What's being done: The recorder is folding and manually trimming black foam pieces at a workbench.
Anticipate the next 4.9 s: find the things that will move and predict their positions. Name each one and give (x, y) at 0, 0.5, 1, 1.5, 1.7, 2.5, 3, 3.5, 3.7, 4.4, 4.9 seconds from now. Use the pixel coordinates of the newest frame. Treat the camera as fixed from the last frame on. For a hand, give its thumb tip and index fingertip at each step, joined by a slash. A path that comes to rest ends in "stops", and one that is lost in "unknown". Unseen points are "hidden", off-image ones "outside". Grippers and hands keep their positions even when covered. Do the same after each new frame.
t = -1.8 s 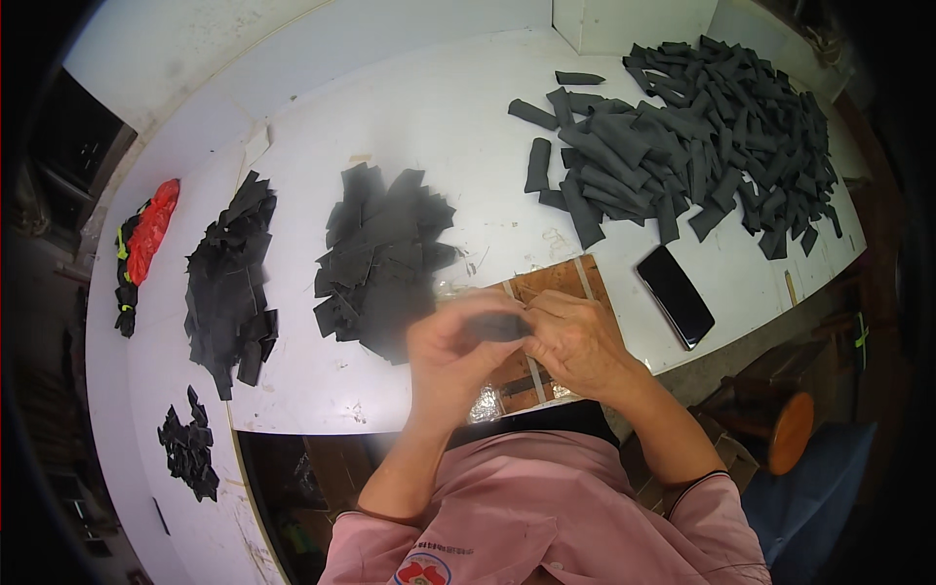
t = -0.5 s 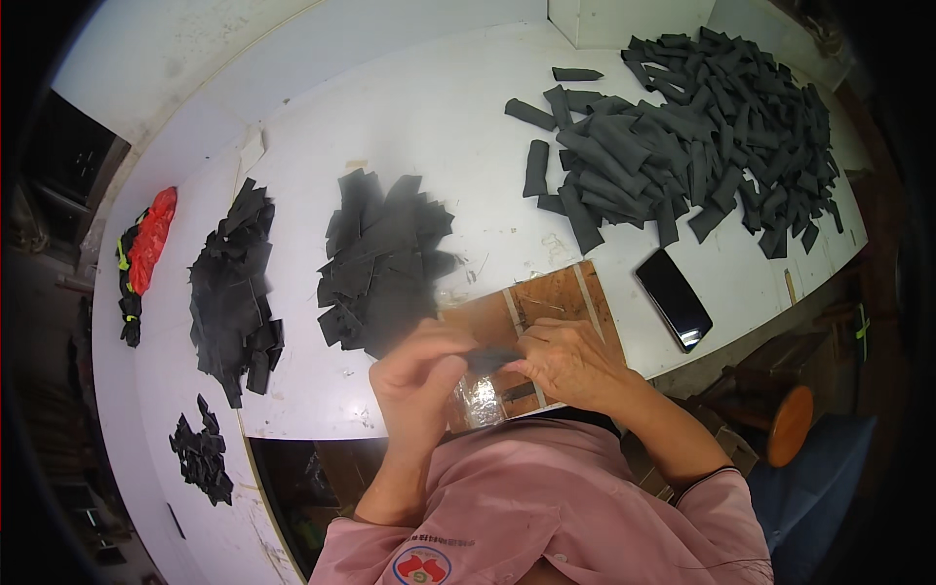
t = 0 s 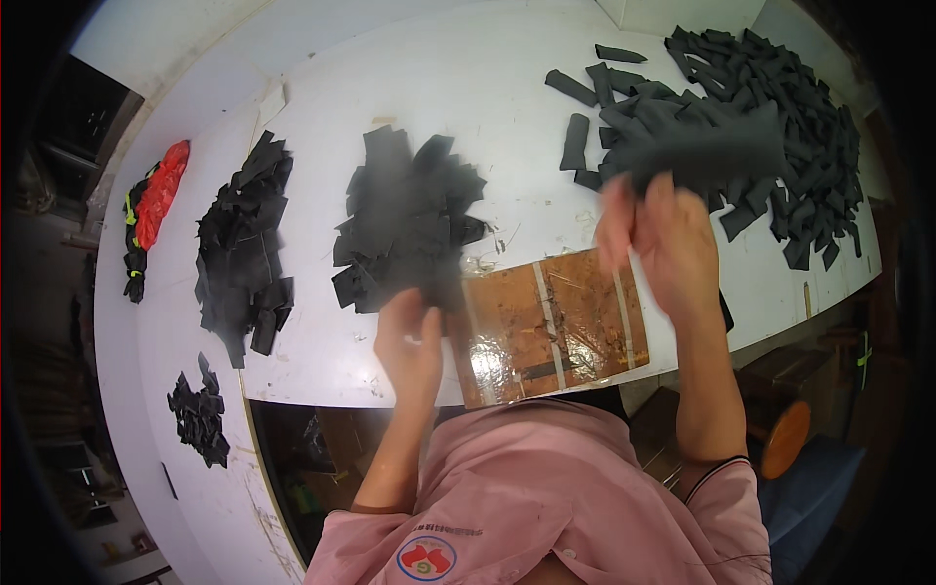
black foam piece: (702, 151) (701, 185) (699, 218) (694, 249) stops
black foam piece: hidden hidden (438, 316) (449, 345) (456, 336) (438, 344) (444, 331) (451, 394) (459, 373) (529, 435) (560, 352)
left hand: (436, 312)/(418, 296) (418, 318)/(413, 317) (420, 308)/(414, 305) (431, 338)/(426, 332) (423, 346)/(427, 340) (442, 356)/(439, 351) (435, 356)/(429, 335) (440, 417)/(451, 358) (461, 386)/(448, 343) (493, 392)/(558, 332) (527, 346)/(539, 297)
right hand: (629, 211)/(605, 234) (475, 377)/(484, 379) (452, 331)/(465, 320) (449, 344)/(454, 324) (468, 338)/(465, 329) (452, 359)/(448, 344) (456, 351)/(457, 359) (459, 362)/(462, 366) (476, 372)/(479, 370) (562, 373)/(572, 382) (554, 315)/(560, 334)

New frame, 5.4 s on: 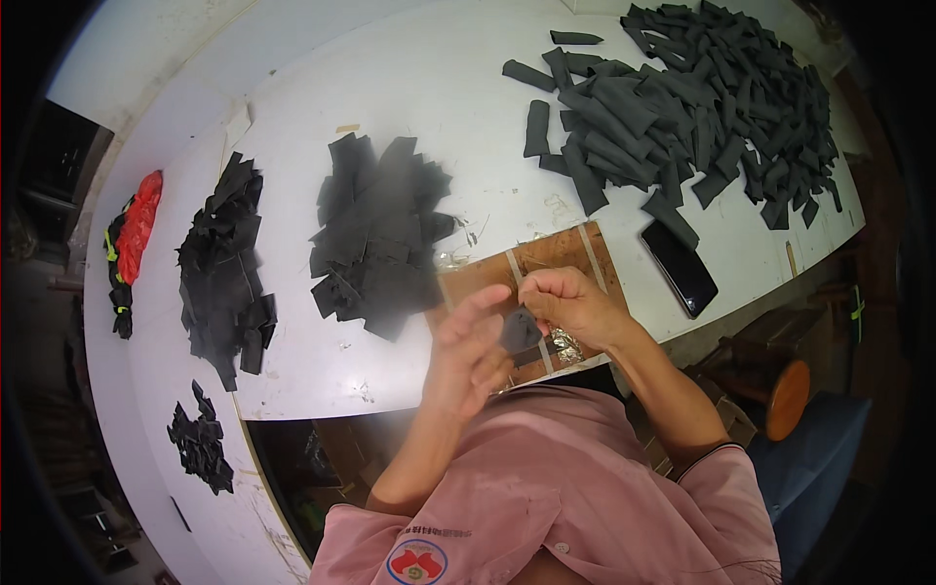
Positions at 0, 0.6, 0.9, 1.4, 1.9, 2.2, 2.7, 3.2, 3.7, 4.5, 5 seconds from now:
black foam piece: (519, 331) (497, 320) (527, 338) (534, 317) (534, 322) (490, 327) (692, 147) (603, 145) (528, 151) stops
left hand: (489, 321)/(499, 287) (484, 325)/(482, 316) (543, 336)/(536, 317) (559, 316)/(543, 319) (519, 326)/(516, 303) (459, 325)/(467, 312) (447, 236)/(439, 228) (408, 180)/(406, 177) (364, 193)/(363, 190) (367, 224)/(371, 224) (406, 323)/(393, 315)
right hand: (519, 295)/(530, 315) (521, 340)/(539, 320) (529, 332)/(539, 319) (530, 317)/(539, 314) (529, 326)/(534, 314) (516, 337)/(536, 323) (570, 227)/(562, 245) (579, 281)/(567, 306) (558, 299)/(551, 324) (551, 314)/(547, 336) (495, 377)/(503, 378)

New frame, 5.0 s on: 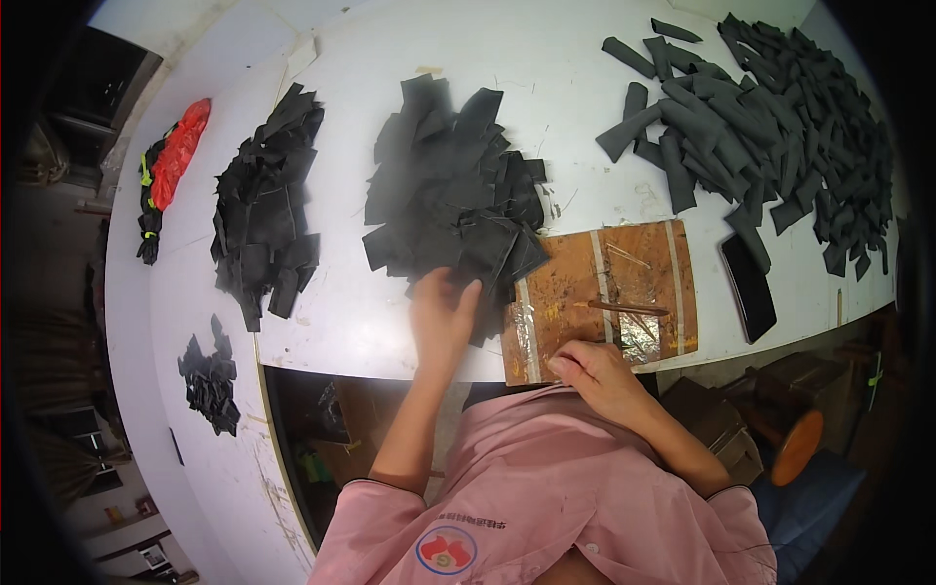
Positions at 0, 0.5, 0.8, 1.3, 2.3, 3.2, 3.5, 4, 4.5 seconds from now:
black foam piece: (512, 260) (526, 246) (520, 259) (525, 276) (517, 296) (547, 404) (580, 371) (599, 298) (596, 299)
left hand: (466, 288)/(451, 278) (470, 269)/(466, 271) (427, 262)/(422, 254) (489, 304)/(489, 301) (503, 321)/(496, 307) (533, 426)/(567, 362) (578, 368)/(582, 346) (578, 280)/(610, 256) (598, 305)/(612, 266)
right hand: (558, 365)/(563, 367) (495, 282)/(490, 285) (505, 257)/(501, 255) (515, 257)/(505, 267) (523, 321)/(519, 308) (566, 360)/(566, 371) (609, 361)/(615, 359) (636, 273)/(632, 301) (626, 274)/(629, 302)

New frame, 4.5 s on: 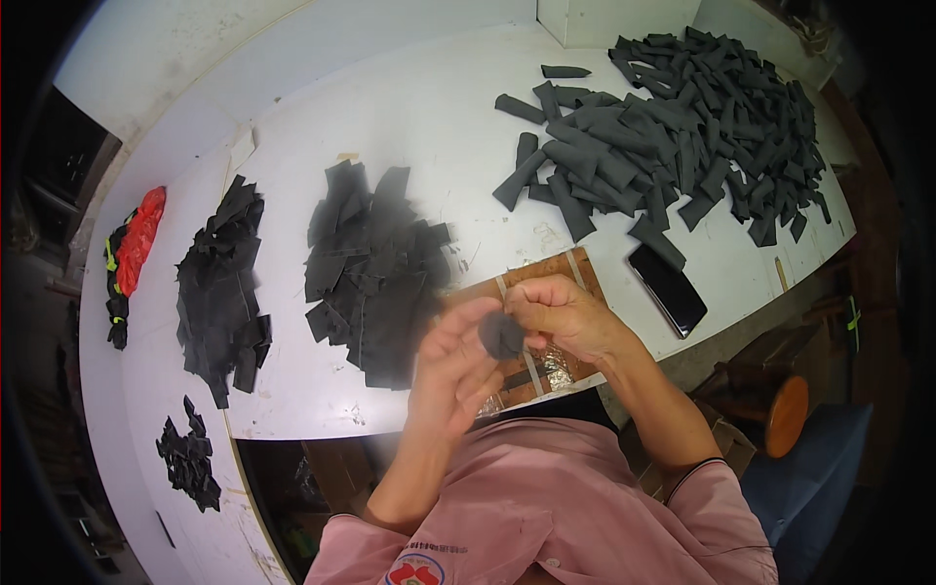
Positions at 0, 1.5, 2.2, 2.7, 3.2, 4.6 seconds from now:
black foam piece: (502, 335) (519, 333) (638, 88) hidden hidden hidden
black foam piece: hidden hidden hidden (395, 337) (417, 341) (425, 334)
left hand: (482, 337)/(493, 302) (522, 333)/(518, 318) (372, 317)/(357, 307) (371, 324)/(368, 328) (388, 374)/(390, 354) (413, 363)/(409, 357)
right hand: (508, 306)/(519, 329) (521, 342)/(522, 330) (615, 160)/(587, 189) (431, 362)/(433, 366) (421, 329)/(412, 334) (429, 323)/(416, 341)

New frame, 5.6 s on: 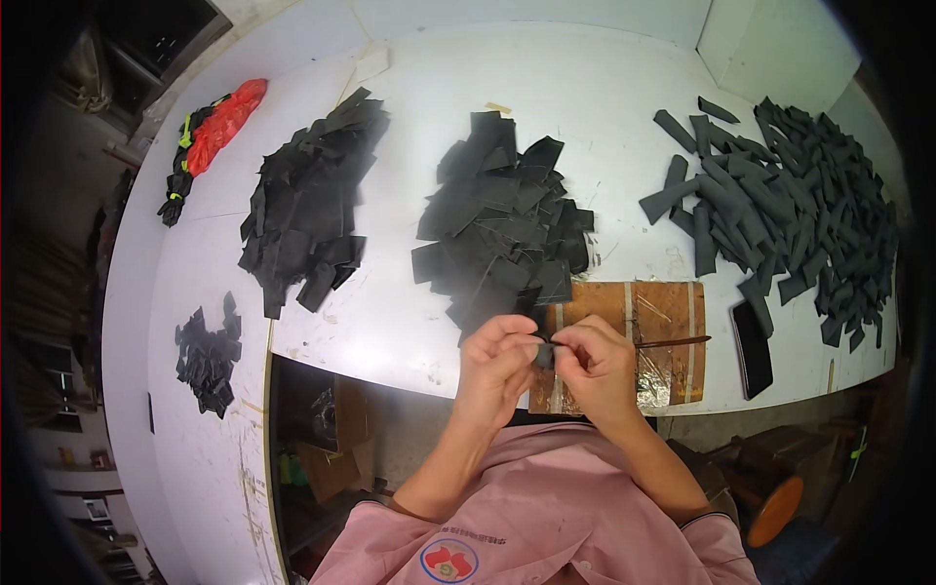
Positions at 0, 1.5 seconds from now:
black foam piece: (544, 350) (662, 343)
left hand: (528, 353)/(527, 329) (633, 317)/(682, 294)
right hand: (562, 352)/(561, 345) (692, 326)/(685, 339)

